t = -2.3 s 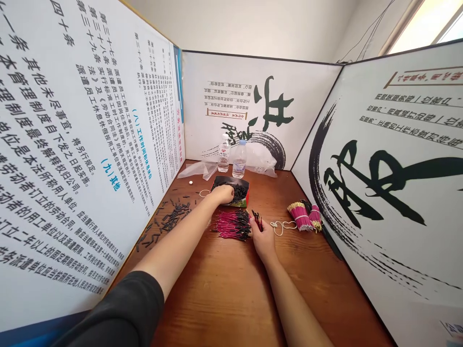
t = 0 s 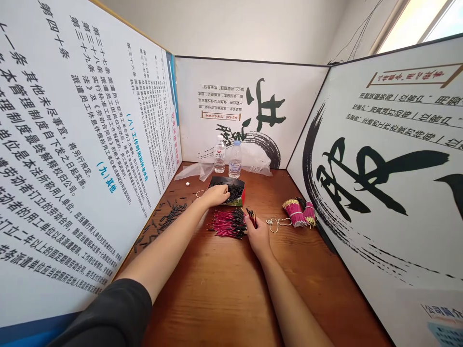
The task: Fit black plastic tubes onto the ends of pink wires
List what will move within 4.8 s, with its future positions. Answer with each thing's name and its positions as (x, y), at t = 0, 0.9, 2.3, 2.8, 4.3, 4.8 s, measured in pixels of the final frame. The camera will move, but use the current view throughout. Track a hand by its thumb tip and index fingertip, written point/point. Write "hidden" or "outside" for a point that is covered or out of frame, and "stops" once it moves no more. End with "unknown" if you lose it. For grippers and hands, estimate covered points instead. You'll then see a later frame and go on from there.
left hand: (228, 193)/(226, 197) (242, 205)/(239, 211) (239, 208)/(238, 209) (238, 204)/(238, 207) (231, 197)/(229, 199) (229, 194)/(228, 197)

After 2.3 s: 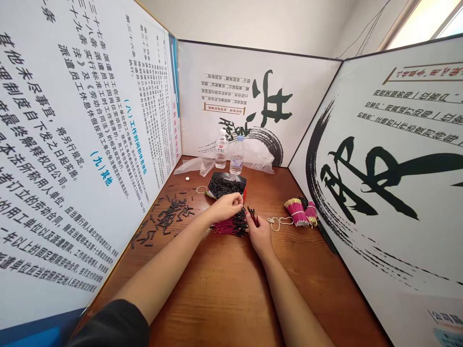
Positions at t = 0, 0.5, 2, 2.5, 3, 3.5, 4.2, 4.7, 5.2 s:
left hand: (242, 206)/(241, 207) (240, 202)/(240, 205) (232, 194)/(230, 195) (230, 191)/(229, 194) (225, 188)/(228, 192) (240, 205)/(244, 205) (243, 208)/(248, 205) (243, 212)/(247, 207) (240, 211)/(243, 212)
right hand: (247, 214)/(242, 216) (247, 214)/(242, 215) (246, 215)/(242, 219) (246, 216)/(243, 223) (245, 216)/(242, 222) (247, 218)/(249, 228) (248, 217)/(250, 228) (248, 217)/(246, 226) (247, 217)/(245, 225)

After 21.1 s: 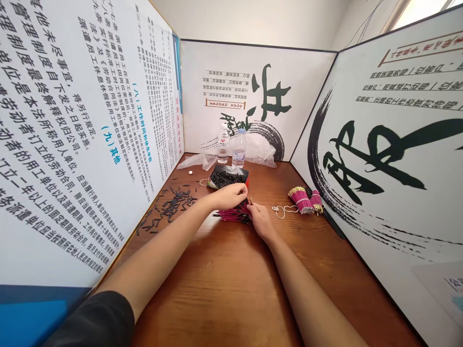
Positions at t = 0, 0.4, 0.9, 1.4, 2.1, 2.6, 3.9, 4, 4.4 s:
left hand: (245, 195)/(245, 199) (245, 193)/(245, 196) (244, 188)/(243, 192) (243, 187)/(243, 192) (237, 189)/(240, 187) (237, 180)/(231, 184) (234, 176)/(232, 181) (234, 175)/(232, 180) (237, 171)/(230, 177)

